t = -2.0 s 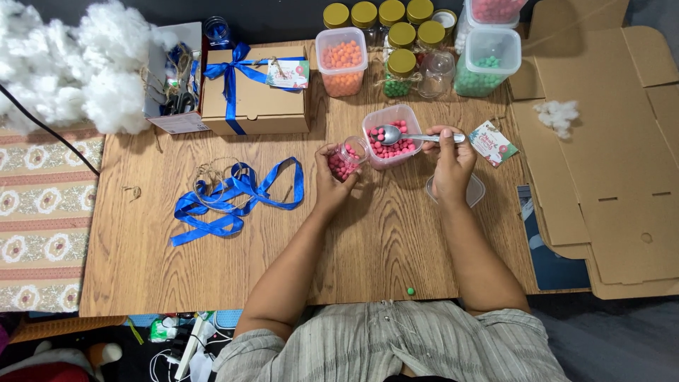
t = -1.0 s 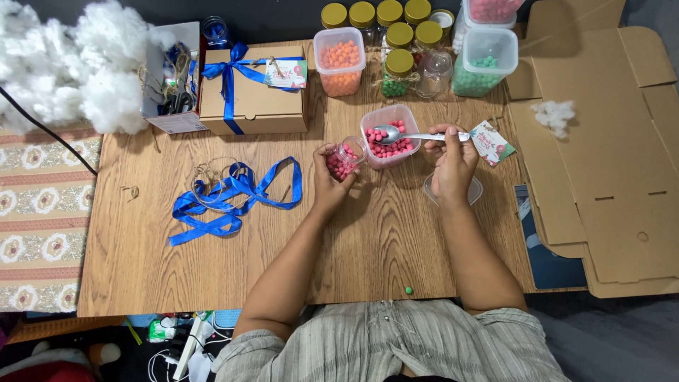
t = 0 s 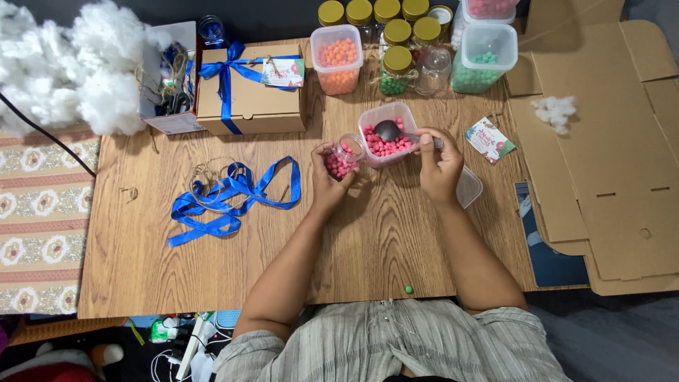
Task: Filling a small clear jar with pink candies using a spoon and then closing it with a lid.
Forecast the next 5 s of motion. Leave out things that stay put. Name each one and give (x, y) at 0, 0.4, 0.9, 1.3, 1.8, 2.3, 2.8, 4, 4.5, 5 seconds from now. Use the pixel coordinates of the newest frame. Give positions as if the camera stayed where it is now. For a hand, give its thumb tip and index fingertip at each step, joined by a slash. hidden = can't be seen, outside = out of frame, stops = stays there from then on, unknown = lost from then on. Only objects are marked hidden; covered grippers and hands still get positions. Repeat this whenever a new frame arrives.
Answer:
right hand: (427, 134)/(417, 134) (439, 129)/(427, 130) (421, 134)/(412, 136) (441, 129)/(429, 128) (440, 130)/(429, 133) (437, 131)/(425, 133) (449, 126)/(436, 126) (454, 126)/(441, 126) (431, 143)/(417, 139) (426, 133)/(415, 133)

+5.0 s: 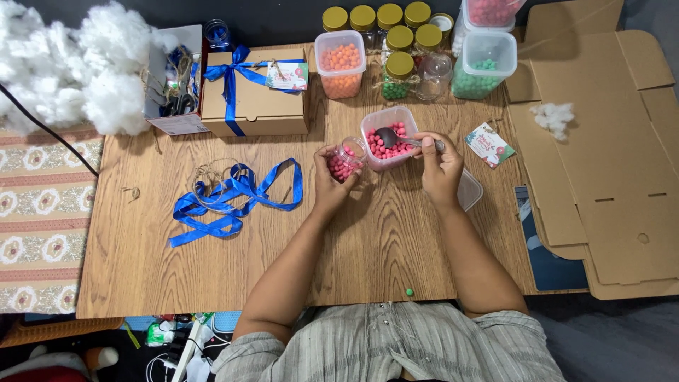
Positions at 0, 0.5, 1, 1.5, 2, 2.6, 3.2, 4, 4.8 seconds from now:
right hand: (428, 137)/(417, 136) (444, 130)/(431, 131) (453, 129)/(439, 129) (435, 142)/(421, 139) (428, 135)/(417, 136) (447, 130)/(435, 130) (426, 143)/(413, 141) (438, 133)/(425, 134) (448, 130)/(436, 130)

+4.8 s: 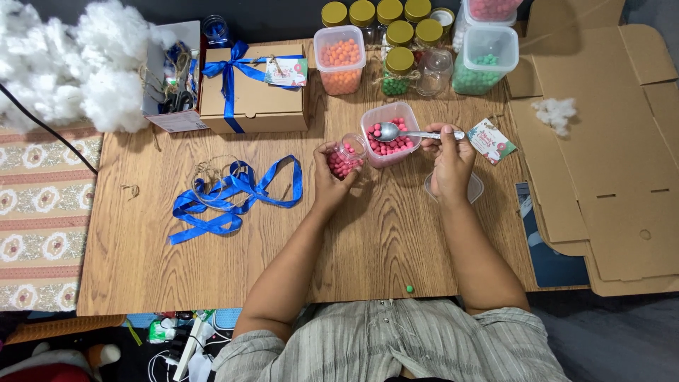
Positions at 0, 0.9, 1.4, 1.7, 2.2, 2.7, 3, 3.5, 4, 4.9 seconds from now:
right hand: (448, 126)/(436, 127) (433, 146)/(422, 142) (420, 135)/(411, 136) (439, 129)/(428, 129) (443, 126)/(432, 125) (442, 127)/(431, 124) (445, 126)/(434, 124) (451, 125)/(439, 122) (461, 123)/(447, 121) (441, 132)/(430, 130)

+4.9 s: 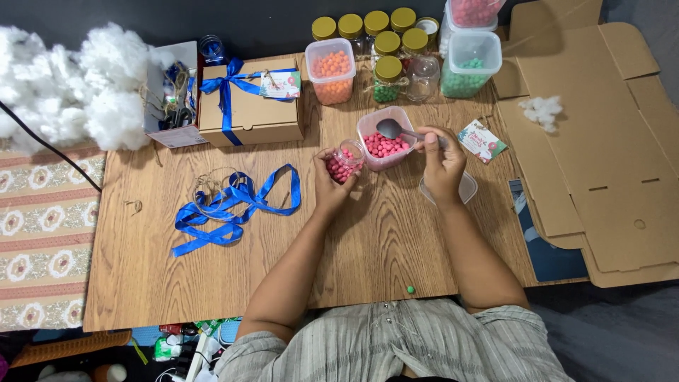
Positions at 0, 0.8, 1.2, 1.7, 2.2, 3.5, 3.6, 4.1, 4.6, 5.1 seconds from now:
right hand: (432, 133)/(421, 131) (436, 128)/(421, 133) (447, 125)/(433, 127) (458, 126)/(443, 126) (442, 135)/(426, 132) (441, 125)/(428, 127) (441, 126)/(428, 128) (438, 127)/(425, 128) (444, 127)/(431, 125) (451, 128)/(435, 127)

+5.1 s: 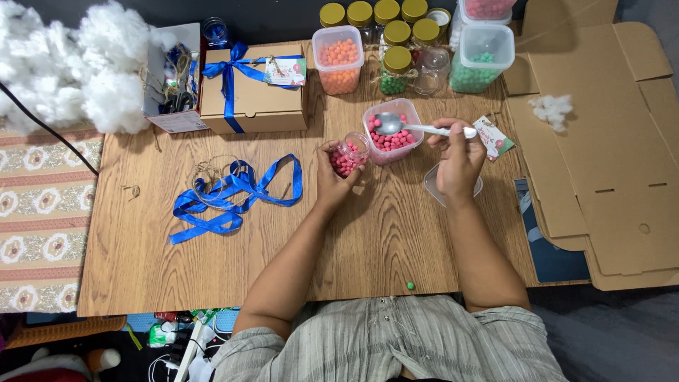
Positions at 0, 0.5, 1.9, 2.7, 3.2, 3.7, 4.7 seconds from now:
metal spoon: (424, 128) (423, 127) (426, 126) (410, 132) (411, 133) (425, 129) (409, 139)
right hand: (460, 124)/(443, 122) (441, 126)/(430, 123) (461, 122)/(446, 119) (423, 130)/(415, 128) (432, 127)/(422, 124) (455, 121)/(444, 119) (421, 135)/(411, 133)

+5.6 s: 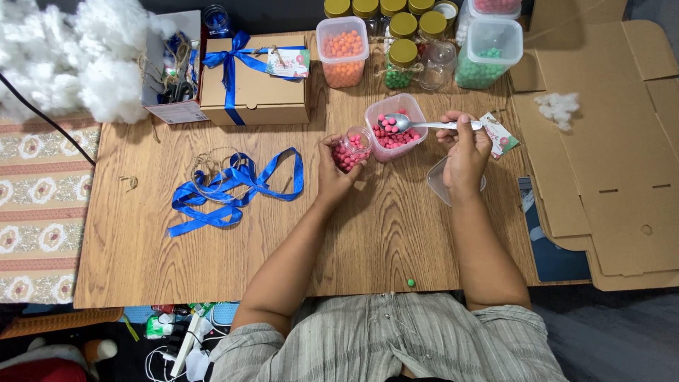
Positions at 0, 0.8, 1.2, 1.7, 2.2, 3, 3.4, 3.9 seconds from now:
metal spoon: (430, 125) (416, 127) (415, 131) (423, 129) (429, 124) (413, 132) (426, 130) (434, 124)
right hand: (465, 116)/(452, 114) (443, 131)/(428, 125) (430, 126)/(421, 126) (452, 119)/(438, 118) (468, 118)/(452, 116) (430, 125)/(419, 126) (453, 119)/(439, 118) (467, 119)/(453, 116)

